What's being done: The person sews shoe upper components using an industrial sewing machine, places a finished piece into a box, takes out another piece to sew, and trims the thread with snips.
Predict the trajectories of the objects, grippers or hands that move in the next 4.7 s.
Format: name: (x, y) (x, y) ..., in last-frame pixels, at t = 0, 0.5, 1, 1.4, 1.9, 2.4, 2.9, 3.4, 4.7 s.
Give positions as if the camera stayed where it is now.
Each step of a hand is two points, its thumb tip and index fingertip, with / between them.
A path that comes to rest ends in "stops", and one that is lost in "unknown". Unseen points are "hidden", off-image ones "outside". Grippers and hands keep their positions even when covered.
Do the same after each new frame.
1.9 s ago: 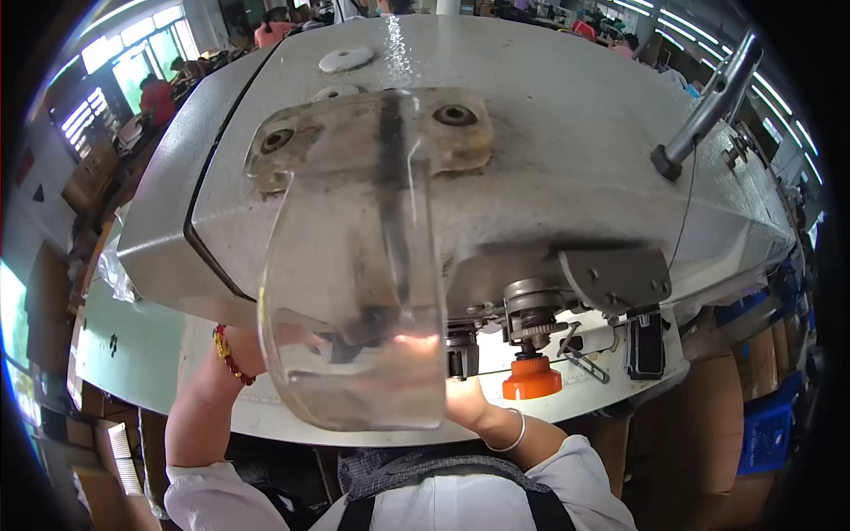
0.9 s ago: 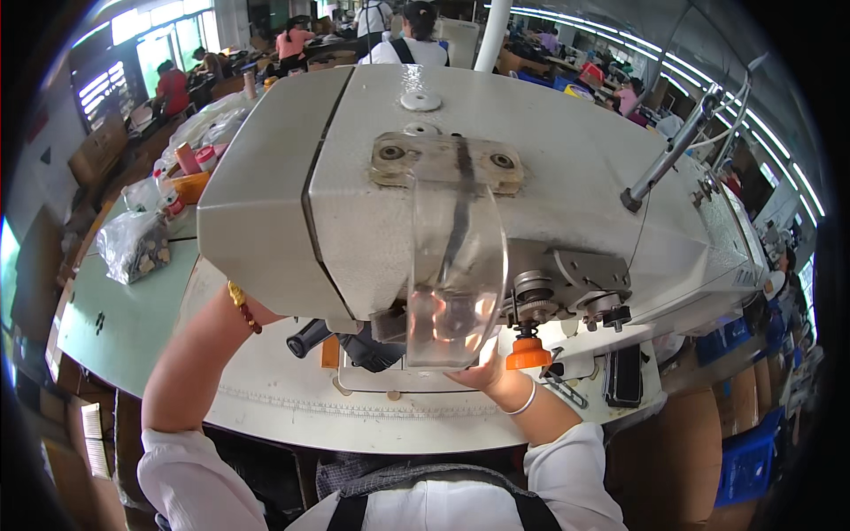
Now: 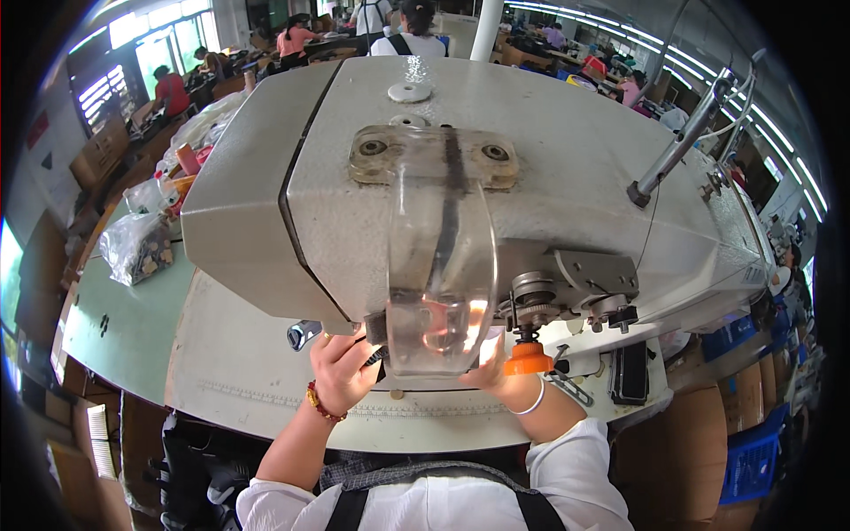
black leather boot upper: (321, 335) (368, 345) (372, 354) (372, 340) (364, 354) (313, 352) (303, 350) (304, 345) (387, 400)
left hand: (362, 355)/(371, 349) (364, 341)/(374, 325) (363, 336)/(378, 314) (373, 337)/(382, 315) (360, 343)/(380, 312) (384, 354)/(382, 336) (370, 344)/(372, 326) (375, 328)/(370, 311) (387, 325)/(372, 296)
right hand: (430, 354)/(432, 317) (437, 348)/(438, 336) (442, 337)/(438, 328) (404, 396)/(400, 363) (349, 371)/(348, 356) (367, 405)/(366, 391) (372, 395)/(371, 379) (368, 386)/(371, 373) (452, 349)/(441, 315)

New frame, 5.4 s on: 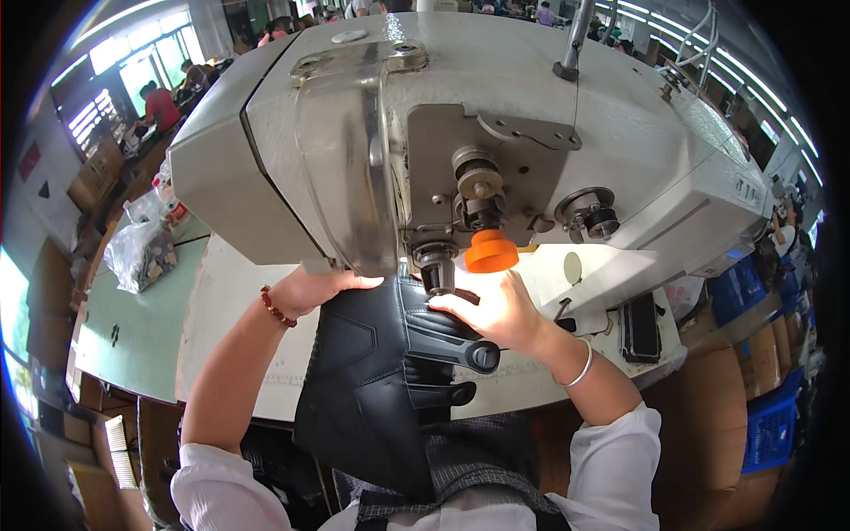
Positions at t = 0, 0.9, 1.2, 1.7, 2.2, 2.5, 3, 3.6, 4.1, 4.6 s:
black leather boot upper: (382, 365) (373, 366) (372, 364) (367, 364) (352, 351) (367, 368) (351, 339) (301, 311) (294, 316) (292, 318)
left hand: (373, 281)/(383, 260) (340, 259)/(355, 227) (332, 255)/(352, 224) (353, 264)/(358, 236) (359, 325)/(354, 271) (374, 317)/(369, 264) (360, 323)/(352, 272) (396, 333)/(393, 306) stops
right hand: (435, 306)/(428, 275) (441, 293)/(439, 273) (445, 290)/(439, 274) (433, 294)/(436, 276) (427, 308)/(433, 291) (444, 289)/(440, 274) (423, 326)/(421, 312) (383, 392)/(378, 384) (385, 391)/(380, 384) (385, 386)/(379, 377)

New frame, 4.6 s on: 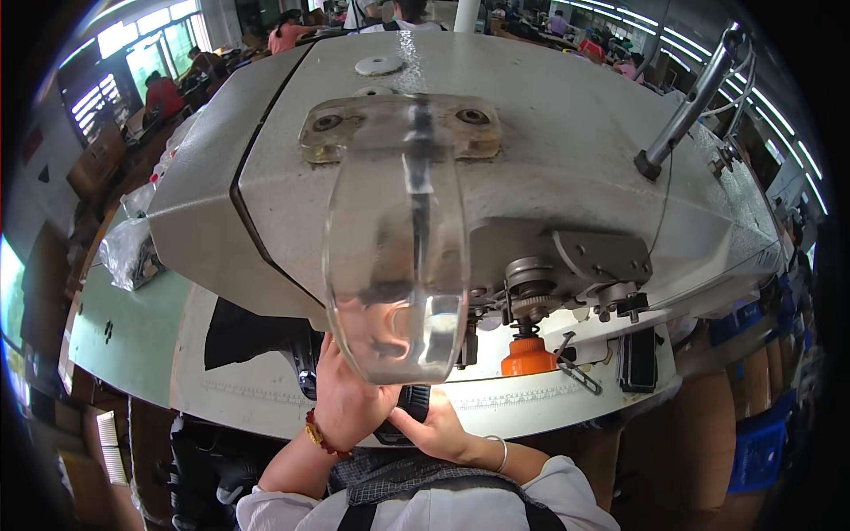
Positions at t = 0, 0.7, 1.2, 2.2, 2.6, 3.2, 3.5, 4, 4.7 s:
black leather boot upper: (292, 345) (290, 341) (274, 335) (279, 335) (287, 335) (297, 337) (282, 340) (296, 334) (277, 334)
left hand: (394, 364)/(397, 340) (390, 375)/(395, 347) (384, 349)/(392, 335) (388, 337)/(387, 327) (384, 346)/(392, 318) (376, 336)/(361, 308) (380, 333)/(370, 316) (351, 339)/(387, 328) (375, 331)/(380, 318)
right hand: (386, 414)/(380, 405) (384, 410)/(376, 387) (388, 401)/(383, 386) (391, 386)/(380, 367) (403, 375)/(386, 359) (411, 378)/(392, 373) (412, 387)/(397, 380) (410, 374)/(405, 363) (424, 364)/(421, 357)

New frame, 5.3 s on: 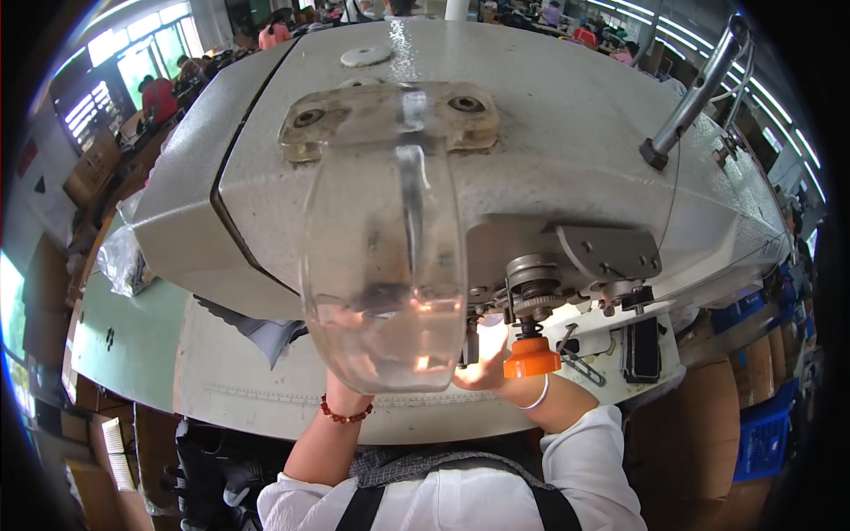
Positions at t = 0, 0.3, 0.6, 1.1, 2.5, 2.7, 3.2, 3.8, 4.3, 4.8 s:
black leather boot upper: (272, 335) (271, 333) (271, 332) (270, 330) (266, 338) (267, 339) (266, 339) (263, 335) (300, 392) (299, 383)
left hand: (375, 319)/(364, 295) (372, 321)/(360, 291) (365, 324)/(369, 292) (372, 308)/(360, 281) (368, 299)/(363, 284) (366, 300)/(360, 286) (380, 301)/(372, 284) (371, 294)/(368, 282) (364, 330)/(383, 336) (373, 324)/(386, 327)
right hand: (422, 352)/(421, 327) (415, 355)/(417, 330) (416, 358)/(419, 338) (436, 367)/(427, 319) (439, 336)/(430, 323) (436, 338)/(430, 323) (439, 326)/(425, 292) (433, 338)/(422, 327) (430, 334)/(417, 329) (436, 328)/(427, 324)

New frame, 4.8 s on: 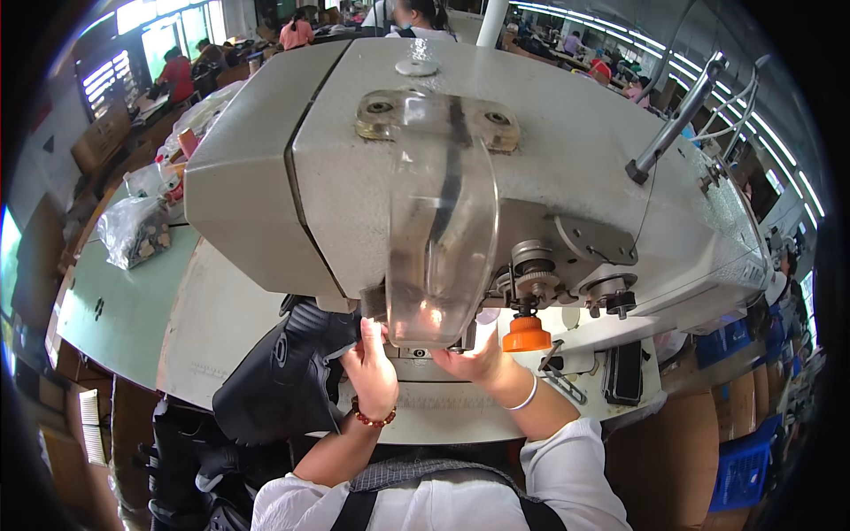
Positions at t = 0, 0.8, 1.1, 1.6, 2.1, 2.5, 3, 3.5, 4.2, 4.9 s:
black leather boot upper: (290, 369) (305, 366) (316, 378) (350, 399) (334, 390) (376, 408) (377, 419) (374, 413) (378, 408) (429, 386)
left hand: (368, 320)/(380, 325) (273, 362)/(268, 335) (297, 347)/(284, 311) (357, 281)/(353, 263) (378, 284)/(386, 259) (378, 293)/(387, 281) (380, 305)/(387, 285) (365, 295)/(373, 259) (366, 285)/(373, 255) (373, 297)/(376, 284)
right hand: (428, 330)/(421, 324) (427, 324)/(429, 317) (425, 311)/(432, 313) (424, 310)/(418, 296) (420, 317)/(413, 300) (422, 312)/(416, 300) (422, 320)/(415, 306) (422, 325)/(428, 321) (423, 324)/(427, 317) (437, 364)/(447, 348)

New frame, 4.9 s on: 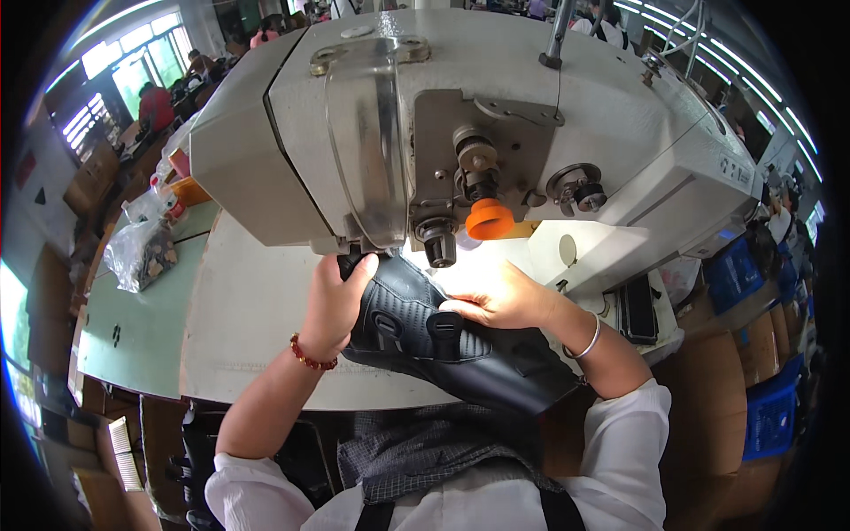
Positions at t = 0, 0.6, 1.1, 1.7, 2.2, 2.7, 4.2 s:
black leather boot upper: (438, 339) (423, 345) (401, 352) (385, 356) stops
left hand: (372, 260)/(373, 248) (439, 366)/(347, 298) (394, 346)/(341, 283) (358, 341)/(315, 285) (353, 330)/(312, 274) (352, 321)/(309, 271) (357, 289)/(303, 247)
right hand: (442, 315)/(450, 299) (429, 318)/(442, 317) (405, 323)/(427, 330) (392, 318)/(414, 329) (393, 309)/(404, 317) (398, 304)/(395, 294) (411, 304)/(405, 296)

